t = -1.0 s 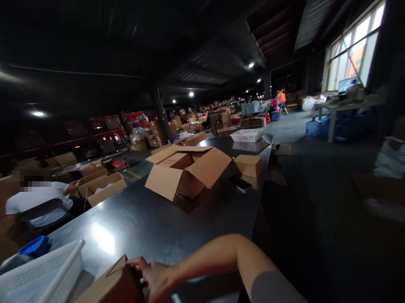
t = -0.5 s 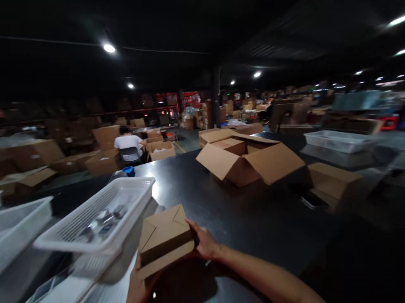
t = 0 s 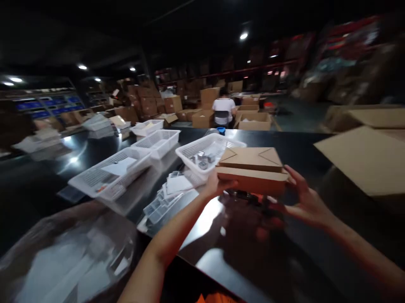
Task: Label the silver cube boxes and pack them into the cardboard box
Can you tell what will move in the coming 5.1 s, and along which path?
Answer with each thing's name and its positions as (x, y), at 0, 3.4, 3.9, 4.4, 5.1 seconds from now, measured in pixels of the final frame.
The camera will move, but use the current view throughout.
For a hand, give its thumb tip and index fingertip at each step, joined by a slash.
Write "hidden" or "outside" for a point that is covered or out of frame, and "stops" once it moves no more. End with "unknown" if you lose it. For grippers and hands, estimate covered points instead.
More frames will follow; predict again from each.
small brown cardboard box: (251, 171) (262, 158) stops
pile of silver cube boxes: (248, 197) (225, 192) (227, 189) (223, 188) (223, 188)
white label backing sheet: (178, 184) (178, 184) (178, 184) (166, 181) (165, 181)
right hand: (267, 199)/(278, 163) (228, 162)/(227, 162) (258, 184)/(260, 177) (242, 194)/(252, 182) (205, 204)/(202, 196)

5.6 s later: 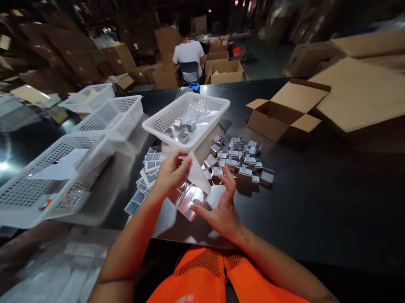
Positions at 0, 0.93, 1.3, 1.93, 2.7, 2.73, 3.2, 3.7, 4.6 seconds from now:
silver cube box: hidden hidden hidden hidden (259, 176) (258, 177) (257, 183) (230, 191) (231, 192)
white label backing sheet: (193, 187) (216, 208) (213, 212) (216, 212) (214, 215) (213, 215) (202, 209) stops
dark printed label sticker: hidden hidden hidden hidden hidden hidden (258, 169) (229, 213) (233, 191)
left hand: (196, 159)/(191, 157) (221, 193)/(218, 196) (216, 191)/(217, 197) (222, 190)/(218, 196) (216, 188)/(216, 192) (216, 189)/(217, 193) (219, 186)/(218, 192) (228, 201)/(228, 184) (225, 195)/(228, 183)
right hand: (193, 204)/(213, 176) (222, 195)/(221, 193) (224, 199)/(220, 197) (225, 197)/(219, 194) (244, 177)/(265, 164) (244, 177)/(264, 164) (244, 183)/(257, 176) (238, 223)/(240, 211) (236, 187)/(253, 178)

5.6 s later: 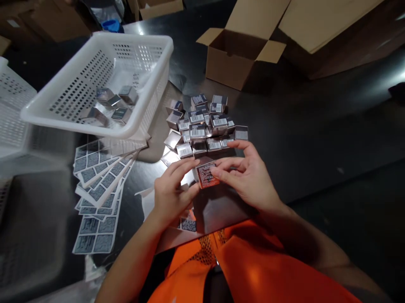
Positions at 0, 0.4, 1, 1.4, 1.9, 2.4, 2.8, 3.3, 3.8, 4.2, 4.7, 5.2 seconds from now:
silver cube box: (206, 173) (207, 173) (182, 158) (171, 155) (171, 157) (187, 163) (200, 174) (199, 175) (199, 175) (199, 175) (198, 175) (204, 191)
white label backing sheet: (172, 217) (172, 217) (172, 217) (177, 190) (169, 222) (180, 220) stops
dark printed label sticker: (208, 174) (208, 174) (182, 156) (171, 152) (175, 152) hidden hidden hidden hidden hidden hidden hidden
dark printed label sticker: (188, 225) (188, 225) (188, 225) (185, 227) (180, 231) (226, 169) (202, 179) (201, 179) (201, 178) (200, 178) (199, 178) (204, 194)
left hand: (200, 178)/(198, 163) (201, 179)/(198, 163) (182, 167)/(171, 153) (176, 163)/(157, 149) (177, 166)/(162, 152) (194, 176)/(182, 152) (196, 184)/(191, 158) (197, 183)/(194, 160) (194, 183)/(194, 160) (194, 183)/(194, 160) (197, 182)/(194, 161) (203, 194)/(199, 171)
right hand: (209, 169)/(227, 148) (210, 169)/(227, 147) (195, 195)/(208, 169) (189, 194)/(181, 193) (193, 236)/(188, 239) (233, 165)/(241, 161) (204, 172)/(222, 145) (201, 172)/(220, 145) (200, 171)/(220, 145) (199, 172)/(219, 144) (199, 171)/(220, 145) (214, 198)/(206, 161)

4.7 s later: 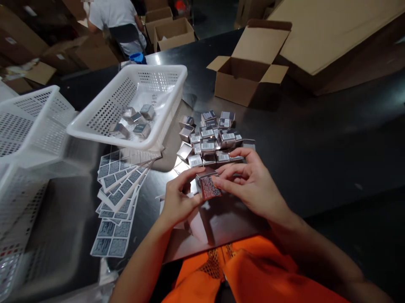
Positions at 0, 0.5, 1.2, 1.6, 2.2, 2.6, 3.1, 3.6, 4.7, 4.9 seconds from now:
small brown cardboard box: (245, 75) (245, 75) (245, 75) (245, 75) (280, 109) (286, 117) (300, 116) (319, 115) stops
silver cube box: (208, 184) (214, 200) (260, 59) (287, 92) hidden hidden hidden hidden hidden hidden
white label backing sheet: (194, 223) (194, 223) (194, 223) (194, 223) (194, 223) (194, 223) (194, 223) (208, 219) (211, 203) (216, 202)
dark printed label sticker: (210, 187) (214, 203) hidden hidden hidden hidden hidden hidden hidden hidden
left hand: (207, 192)/(205, 171) (213, 204)/(208, 181) (209, 194)/(215, 185) (205, 191)/(212, 183) (207, 188)/(210, 184) (214, 193)/(216, 190) (214, 195)/(216, 191) (193, 184)/(194, 187) (195, 175)/(182, 169) (197, 175)/(189, 178)
right hand: (210, 180)/(229, 158) (224, 206)/(215, 172) (252, 64)/(255, 53) (276, 99)/(283, 98) (295, 141)/(280, 122) (295, 148)/(291, 138) unknown

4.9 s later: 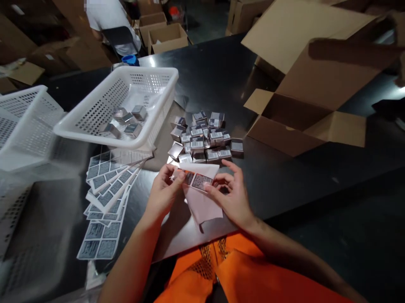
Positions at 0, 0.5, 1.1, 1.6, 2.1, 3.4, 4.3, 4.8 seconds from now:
silver cube box: hidden hidden hidden (222, 141) (196, 172) (205, 185) (184, 169) (183, 173)
white label backing sheet: (201, 194) (194, 213) (188, 221) (178, 221) (176, 223) (176, 223) (176, 223) (176, 216)
dark printed label sticker: (202, 182) (211, 187) (216, 136) (219, 102) hidden (204, 185) (184, 168) (183, 172)
dark printed label sticker: (187, 178) (195, 185) (191, 197) (189, 206) (192, 223) (192, 223) (192, 223) (189, 206)
left hand: (186, 171)/(179, 175) (192, 184)/(181, 176) (196, 181)/(195, 185) (179, 173)/(178, 181) (202, 191)/(194, 168) (200, 191)/(198, 171) (186, 178)/(173, 160) (185, 180)/(171, 160)
right hand: (206, 185)/(220, 162) (219, 186)/(216, 193) (200, 188)/(192, 187) (216, 143)/(226, 105) unknown

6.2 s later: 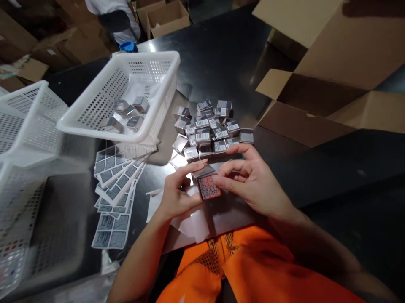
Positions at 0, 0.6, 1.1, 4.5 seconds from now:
right hand: (212, 178)/(227, 155) (211, 178)/(226, 157) (210, 176)/(230, 152) (132, 170)/(131, 160)

